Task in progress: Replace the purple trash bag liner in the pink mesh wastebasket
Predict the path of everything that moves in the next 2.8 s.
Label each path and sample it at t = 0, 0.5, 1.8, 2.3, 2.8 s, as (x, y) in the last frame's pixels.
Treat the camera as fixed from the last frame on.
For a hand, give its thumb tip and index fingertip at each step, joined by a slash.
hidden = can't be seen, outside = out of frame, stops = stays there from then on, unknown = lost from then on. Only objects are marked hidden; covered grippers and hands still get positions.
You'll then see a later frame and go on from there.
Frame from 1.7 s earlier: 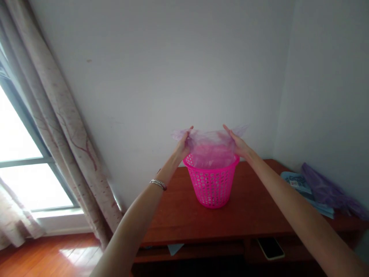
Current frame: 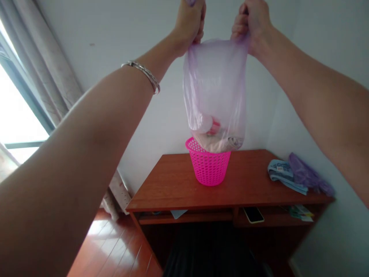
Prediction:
translucent purple trash bag with rubbish: (216, 96) (221, 185) (212, 178) stops
left hand: outside/(201, 15) (208, 77)/(204, 94) (206, 137)/(205, 138) unknown
right hand: outside/(244, 13) (239, 77)/(245, 93) (216, 134)/(221, 135) (211, 138)/(210, 138) (204, 133)/(207, 137)

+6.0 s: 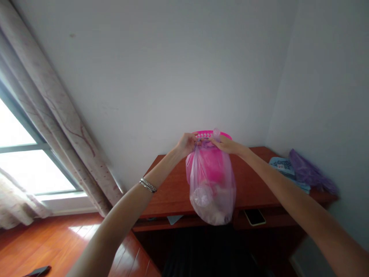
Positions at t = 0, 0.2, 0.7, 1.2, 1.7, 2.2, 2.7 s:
right hand: (208, 140)/(206, 146) (208, 139)/(202, 142) (210, 141)/(202, 136) (212, 143)/(206, 142) (211, 143)/(207, 142) (220, 127)/(210, 127) (230, 130)/(219, 127)

